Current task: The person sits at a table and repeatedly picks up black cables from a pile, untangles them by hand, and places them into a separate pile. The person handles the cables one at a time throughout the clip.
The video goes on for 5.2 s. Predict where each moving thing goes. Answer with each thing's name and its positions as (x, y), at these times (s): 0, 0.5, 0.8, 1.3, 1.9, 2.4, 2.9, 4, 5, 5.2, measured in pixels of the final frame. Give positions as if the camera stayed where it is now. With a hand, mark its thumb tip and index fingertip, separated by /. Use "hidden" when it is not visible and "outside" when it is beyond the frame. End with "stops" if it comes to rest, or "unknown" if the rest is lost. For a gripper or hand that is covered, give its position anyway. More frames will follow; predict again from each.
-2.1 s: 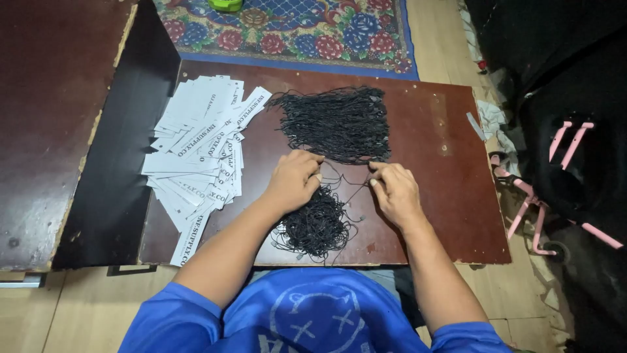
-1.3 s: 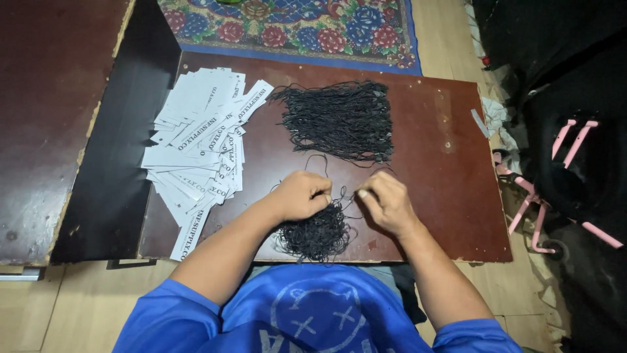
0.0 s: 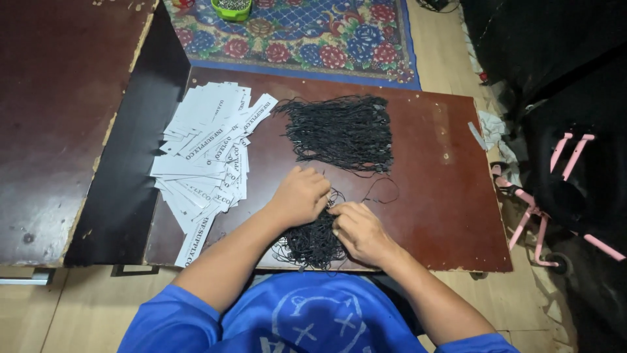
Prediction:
thin black cable: (377, 191) (371, 191) (352, 199) (346, 184) (353, 197) (350, 192) (351, 190) (345, 169) stops
left hand: (327, 195)/(323, 197) (323, 216)/(320, 220) (335, 218)/(328, 218) (325, 178)/(321, 180) (327, 189)/(322, 195) (335, 199)/(329, 197) (335, 194)/(328, 197) (308, 163)/(309, 167) stops
right hand: (331, 229)/(338, 229) (364, 215)/(369, 218) (348, 225)/(351, 228) (363, 191)/(368, 191) (375, 195)/(376, 198) (365, 197)/(366, 198) (366, 195)/(368, 196) (384, 177)/(384, 176) (387, 175)/(388, 173) (388, 175)/(389, 172)

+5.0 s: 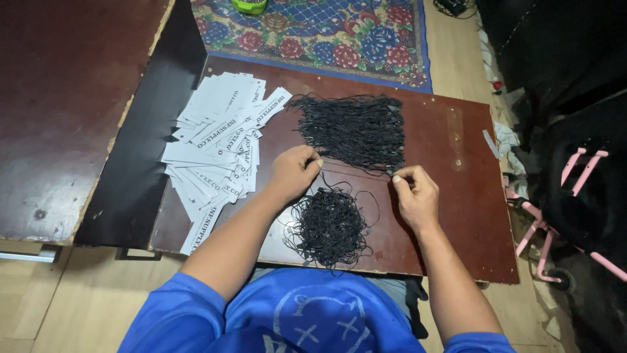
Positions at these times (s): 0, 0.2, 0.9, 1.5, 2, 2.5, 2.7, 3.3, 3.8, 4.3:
left hand: (320, 162)/(317, 163) (321, 162)/(317, 163) (319, 162)/(317, 163) (318, 162)/(317, 163) (316, 163)/(313, 162) (315, 162)/(312, 160) (314, 164)/(311, 163) (313, 164)/(310, 162) (306, 154)/(311, 147) (310, 162)/(312, 160)
right hand: (397, 177)/(398, 175) (398, 177)/(399, 174) (397, 177)/(398, 175) (395, 178)/(396, 176) (395, 178)/(395, 175) (396, 179)/(395, 175) (395, 180)/(392, 175) (394, 181)/(392, 176) (395, 180)/(394, 175) (402, 187)/(395, 187)

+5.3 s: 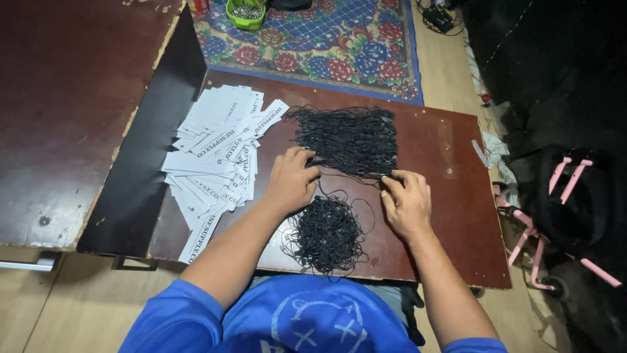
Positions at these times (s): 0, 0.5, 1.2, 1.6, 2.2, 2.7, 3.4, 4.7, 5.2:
left hand: (313, 179)/(315, 177) (315, 180)/(315, 177) (314, 178)/(315, 176) (315, 180)/(315, 176) (319, 183)/(319, 179) (319, 183)/(319, 178) (319, 184)/(318, 178) (334, 215)/(338, 210) (342, 231)/(344, 207)
right hand: (385, 193)/(384, 181) (393, 187)/(392, 176) (385, 191)/(385, 184) (387, 190)/(387, 187) (384, 193)/(388, 195) (385, 192)/(387, 190) (383, 192)/(386, 191) (355, 220)/(356, 219) (353, 235)/(360, 227)

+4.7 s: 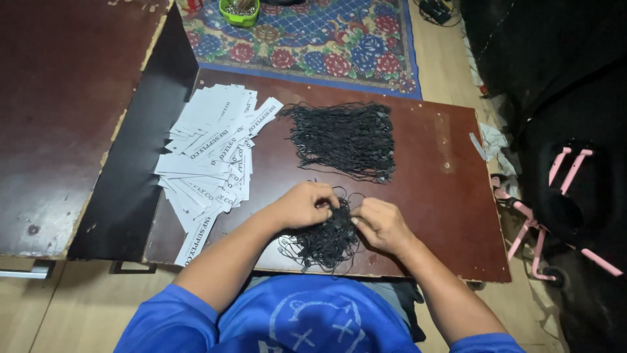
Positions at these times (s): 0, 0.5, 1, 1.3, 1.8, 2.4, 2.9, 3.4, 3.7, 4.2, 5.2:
left hand: (331, 213)/(334, 209) (339, 229)/(340, 205) (313, 196)/(325, 193) (351, 234)/(366, 200) (337, 217)/(340, 216) (341, 211)/(344, 210) (336, 189)/(346, 184) (345, 202)/(342, 205) (344, 196)/(333, 198) (354, 223)/(348, 214) (356, 214)/(354, 207)
right hand: (352, 219)/(353, 217) (350, 233)/(357, 226) (361, 212)/(355, 209) (351, 217)/(357, 214) (361, 213)/(362, 215) (359, 208)/(358, 208) (362, 208)/(361, 206) (359, 209)/(368, 213) (367, 205)/(374, 211) (371, 198)/(373, 196) (360, 204)/(361, 205)

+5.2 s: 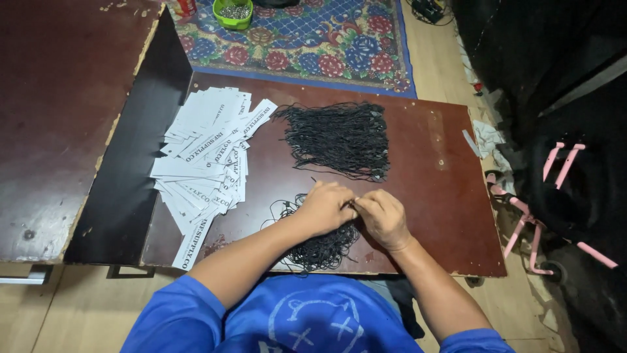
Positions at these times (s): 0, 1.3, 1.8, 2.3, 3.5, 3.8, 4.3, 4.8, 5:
thin black cable: (353, 202) (350, 175) (340, 177) (345, 179) (349, 179) (347, 177) stops
left hand: (353, 212)/(351, 205) (316, 172)/(320, 164) (301, 173)/(298, 172) (306, 175)/(309, 176) (327, 191)/(322, 189) (325, 190)/(329, 178) (323, 194)/(326, 187) (337, 221)/(333, 214) (333, 210)/(334, 203)
right hand: (357, 202)/(357, 203) (386, 182)/(386, 180) (379, 188)/(378, 185) (388, 187)/(382, 182) (377, 194)/(374, 189) (378, 193)/(373, 186) (353, 226)/(363, 220) (349, 222)/(355, 223) (349, 216)/(353, 212)

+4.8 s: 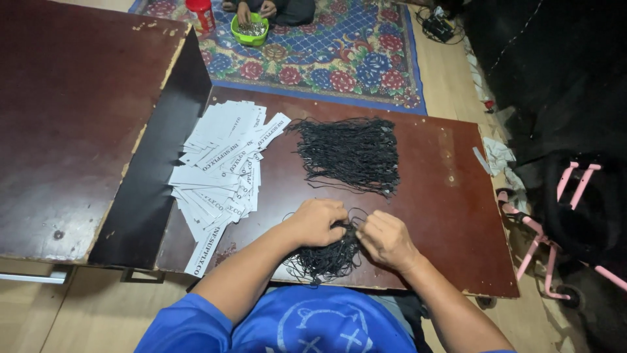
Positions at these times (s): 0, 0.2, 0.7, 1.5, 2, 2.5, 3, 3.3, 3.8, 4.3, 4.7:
thin black cable: (355, 218) (352, 216) (346, 211) (353, 217) (353, 208) (355, 214) (355, 214) (357, 214) (355, 211) (369, 208) (374, 211)
left hand: (345, 232)/(341, 225) (340, 221)/(342, 214) (336, 215)/(350, 204) (355, 230)/(353, 225) (347, 203)/(347, 203) (352, 229)/(348, 214) (337, 213)/(345, 210) (351, 228)/(358, 220) (363, 236)/(370, 192) (340, 213)/(346, 188) (347, 214)/(352, 217)
right hand: (356, 233)/(362, 235) (357, 227)/(361, 223) (340, 229)/(341, 223) (360, 216)/(357, 220) (346, 226)/(351, 220) (361, 218)/(356, 213) (364, 216)/(368, 217) (359, 219)/(357, 217) (361, 216)/(358, 214) (391, 210)/(389, 205) (409, 196)/(406, 192)

